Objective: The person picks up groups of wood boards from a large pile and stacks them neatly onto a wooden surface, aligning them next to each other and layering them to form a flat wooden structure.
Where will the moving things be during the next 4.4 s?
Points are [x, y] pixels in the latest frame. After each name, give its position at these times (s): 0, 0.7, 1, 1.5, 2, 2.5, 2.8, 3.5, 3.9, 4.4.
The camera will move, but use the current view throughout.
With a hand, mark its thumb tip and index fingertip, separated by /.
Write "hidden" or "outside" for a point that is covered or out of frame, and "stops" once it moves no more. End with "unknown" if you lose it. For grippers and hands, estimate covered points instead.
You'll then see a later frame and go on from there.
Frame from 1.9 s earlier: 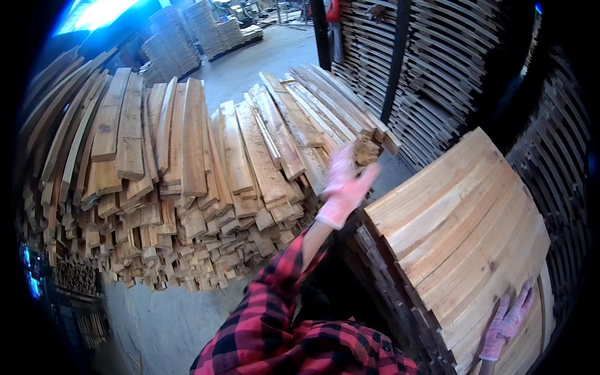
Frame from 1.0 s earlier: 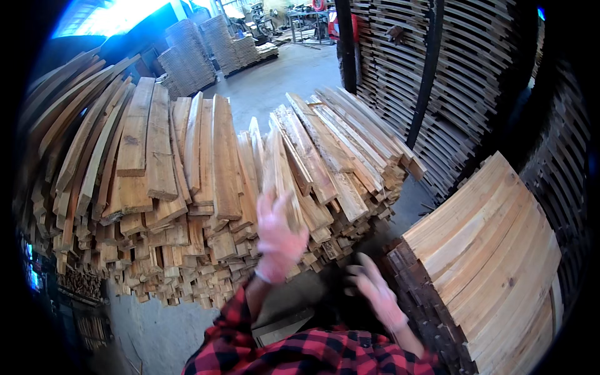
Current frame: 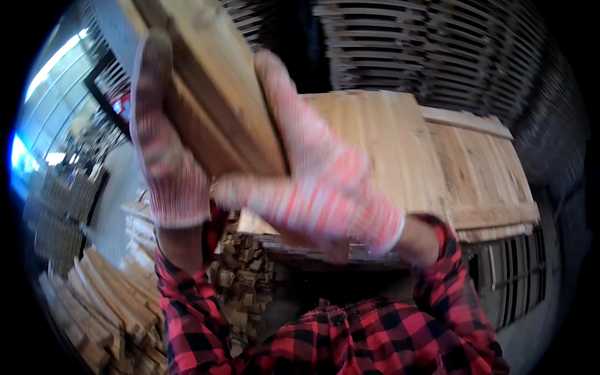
bunch of wood boards: [230, 112] [447, 137] [445, 158] [452, 153] [473, 168] hidden hidden hidden hidden hidden
bunch of narrow wood boards: [165, 225] [165, 225] [165, 225] [165, 225] [165, 225] [165, 225] [165, 225] [161, 226] [169, 229] [172, 246]
left hand: [150, 91]/[178, 45] [428, 74]/[428, 87] [427, 111]/[427, 123] [432, 109]/[440, 134] [473, 181]/[466, 147] [336, 125]/[314, 103] [192, 197]/[169, 208] [191, 219]/[164, 228] [186, 240]/[171, 252] [193, 255]/[198, 250]
right hand: [237, 193]/[284, 61] [466, 144]/[475, 132] [444, 146]/[449, 148] [462, 161]/[467, 157] [489, 170]/[495, 161] [479, 165]/[484, 144] [380, 152]/[376, 113] [195, 214]/[205, 188] [223, 246]/[212, 205] [211, 271]/[219, 236]

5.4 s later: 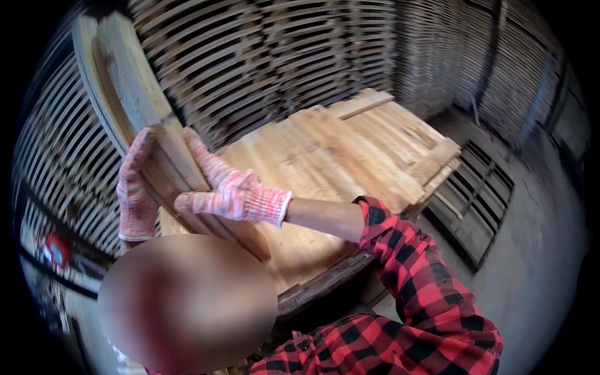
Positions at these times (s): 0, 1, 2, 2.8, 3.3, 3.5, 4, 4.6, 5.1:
bunch of narrow wood boards: [164, 159] [368, 145] [386, 113] hidden hidden hidden hidden hidden hidden
small bunch of wood boards: outside outside outside outside outside outside outside outside [139, 351]
left hand: [140, 151]/[155, 134] [344, 114]/[352, 121] [359, 91]/[371, 104] [349, 140]/[326, 124] outside outside outside outside [118, 356]/[124, 334]
right hand: [181, 207]/[194, 135] [382, 124]/[384, 114] [396, 111]/[388, 99] [425, 134]/[418, 121] unknown

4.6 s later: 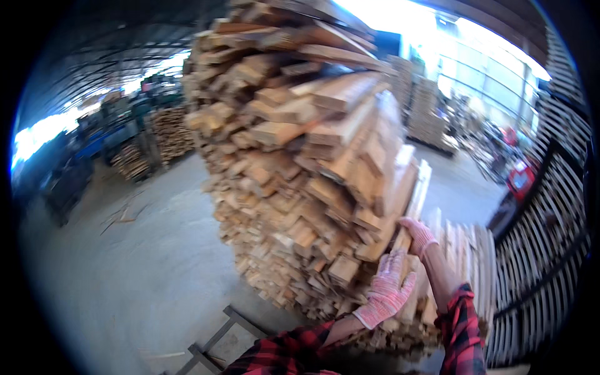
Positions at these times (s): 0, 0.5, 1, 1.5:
small bunch of wood boards: [410, 217] [505, 306] hidden hidden
left hand: [407, 272]/[393, 248] [481, 273]/[482, 283] unknown
right hand: [393, 220]/[395, 220] [468, 345]/[480, 324] unknown

